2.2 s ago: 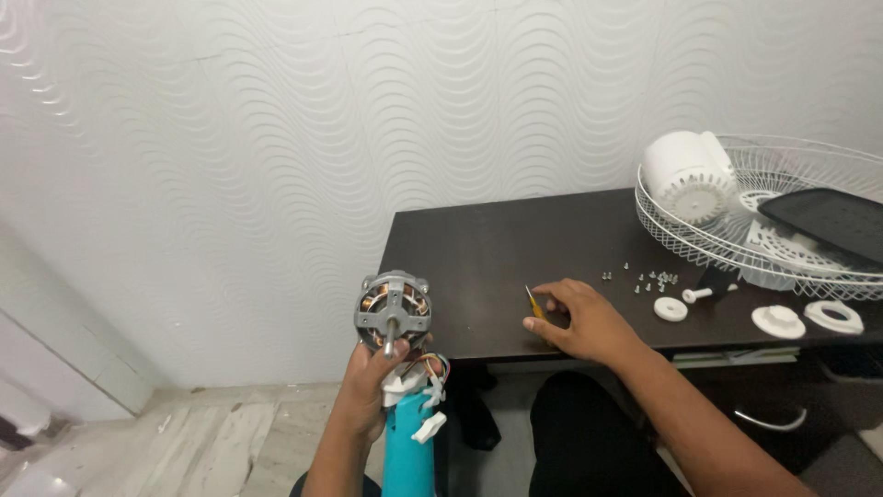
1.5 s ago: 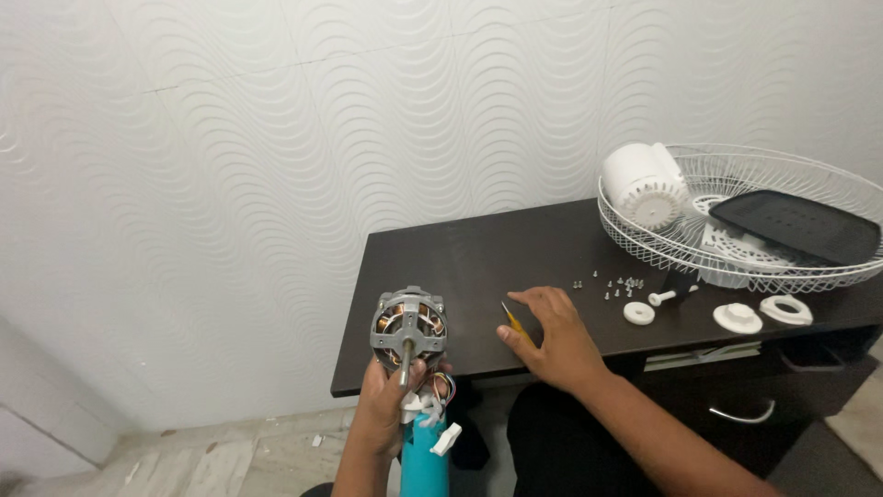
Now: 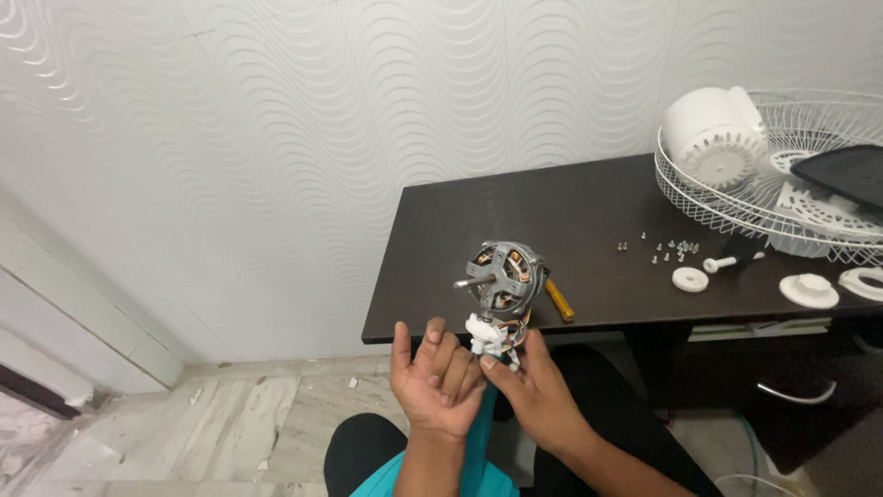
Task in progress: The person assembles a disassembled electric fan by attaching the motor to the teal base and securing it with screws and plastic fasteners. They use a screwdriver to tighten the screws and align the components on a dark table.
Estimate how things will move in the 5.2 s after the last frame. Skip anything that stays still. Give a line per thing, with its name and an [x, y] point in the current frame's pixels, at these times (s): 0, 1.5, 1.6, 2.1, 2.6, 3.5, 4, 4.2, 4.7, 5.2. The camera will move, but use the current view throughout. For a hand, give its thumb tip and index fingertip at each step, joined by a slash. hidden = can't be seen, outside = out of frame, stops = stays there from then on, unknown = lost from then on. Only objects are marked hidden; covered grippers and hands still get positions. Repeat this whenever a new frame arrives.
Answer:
left hand: [395, 323]/[430, 337] [379, 344]/[466, 305] [380, 345]/[468, 305] [383, 337]/[497, 310] [382, 337]/[500, 308] [384, 334]/[491, 310] [402, 318]/[428, 371] [400, 318]/[435, 366] [356, 340]/[459, 301] [335, 348]/[432, 283]
right hand: [490, 358]/[493, 340] [513, 351]/[498, 363] [514, 348]/[499, 364] [528, 338]/[497, 347] [521, 343]/[498, 367] [520, 344]/[509, 370] [531, 336]/[502, 365] [522, 342]/[498, 366] [537, 334]/[500, 350] [549, 332]/[505, 354]

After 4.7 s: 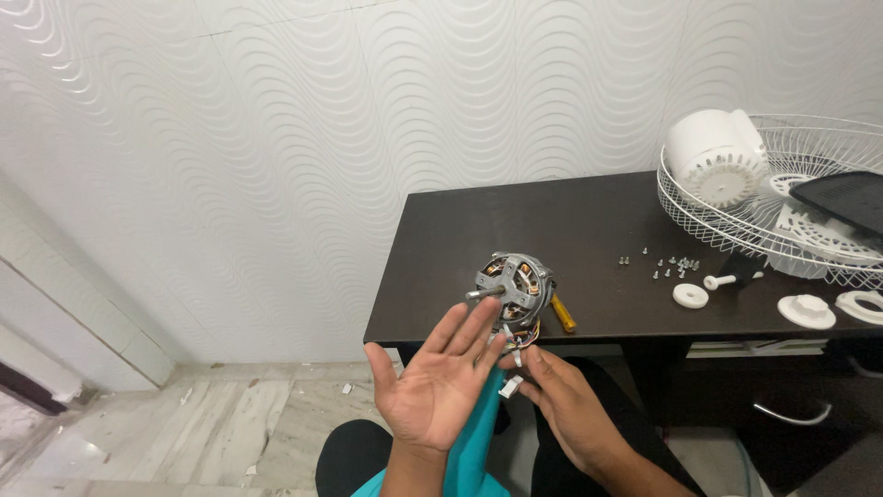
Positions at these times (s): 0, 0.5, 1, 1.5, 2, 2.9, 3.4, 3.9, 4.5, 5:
left hand: [362, 345]/[464, 310] [340, 352]/[436, 292] [341, 350]/[423, 288] [365, 341]/[429, 360] [371, 354]/[463, 336] [373, 353]/[477, 331] [375, 353]/[479, 328] [382, 353]/[486, 326] [383, 356]/[491, 330] [385, 356]/[495, 330]
right hand: [538, 346]/[501, 361] [550, 344]/[506, 365] [639, 330]/[575, 352] [541, 373]/[533, 381] [491, 398]/[498, 381] [501, 396]/[505, 389] [505, 395]/[509, 394] [507, 397]/[512, 383] [508, 396]/[514, 388] [506, 398]/[512, 391]

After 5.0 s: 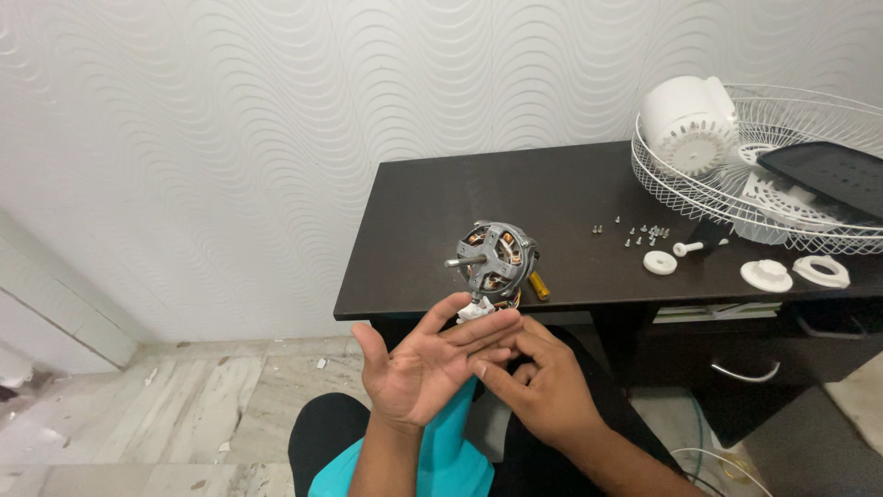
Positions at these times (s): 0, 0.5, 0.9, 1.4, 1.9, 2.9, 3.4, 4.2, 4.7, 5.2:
left hand: [355, 325]/[469, 296] [356, 324]/[472, 298] [357, 323]/[474, 297] [355, 320]/[468, 294] [353, 319]/[471, 294] [360, 320]/[478, 294] [412, 318]/[470, 314] [519, 380]/[525, 366] [512, 375]/[521, 360] [504, 364]/[512, 351]
right hand: [482, 365]/[487, 357] [479, 370]/[483, 361] [483, 370]/[483, 354] [483, 383]/[483, 363] [486, 391]/[482, 366] [496, 367]/[495, 352] [562, 325]/[531, 303] [637, 284]/[520, 273] [637, 283]/[520, 274] [619, 291]/[530, 281]

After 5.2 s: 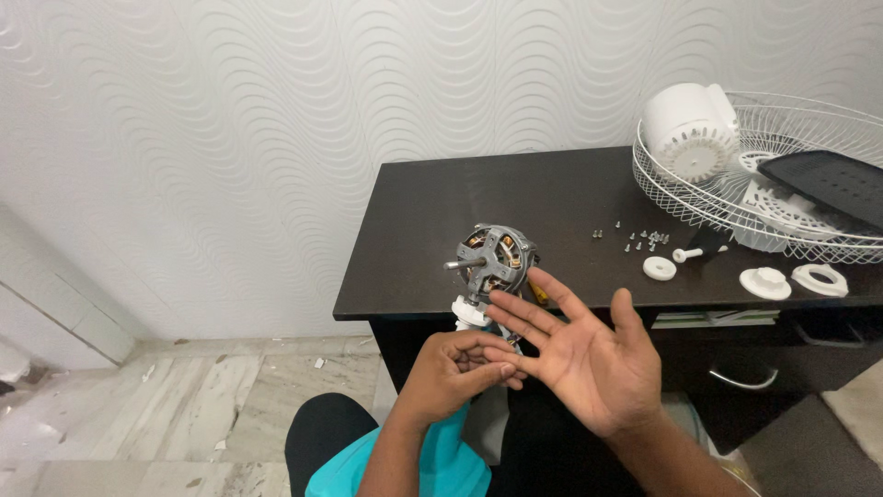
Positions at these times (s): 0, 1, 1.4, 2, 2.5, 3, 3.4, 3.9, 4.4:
left hand: [503, 364]/[511, 352] [367, 323]/[476, 283] [370, 323]/[479, 283] [394, 332]/[494, 293] [389, 330]/[496, 292] [381, 328]/[492, 290] [384, 330]/[493, 290] [386, 328]/[493, 290] [391, 329]/[495, 294]
right hand: [616, 294]/[529, 283] [502, 376]/[499, 360] [500, 378]/[499, 362] [499, 366]/[499, 369] [504, 362]/[498, 370] [505, 360]/[498, 373] [499, 364]/[498, 369] [498, 360]/[496, 367] [493, 368]/[500, 352]

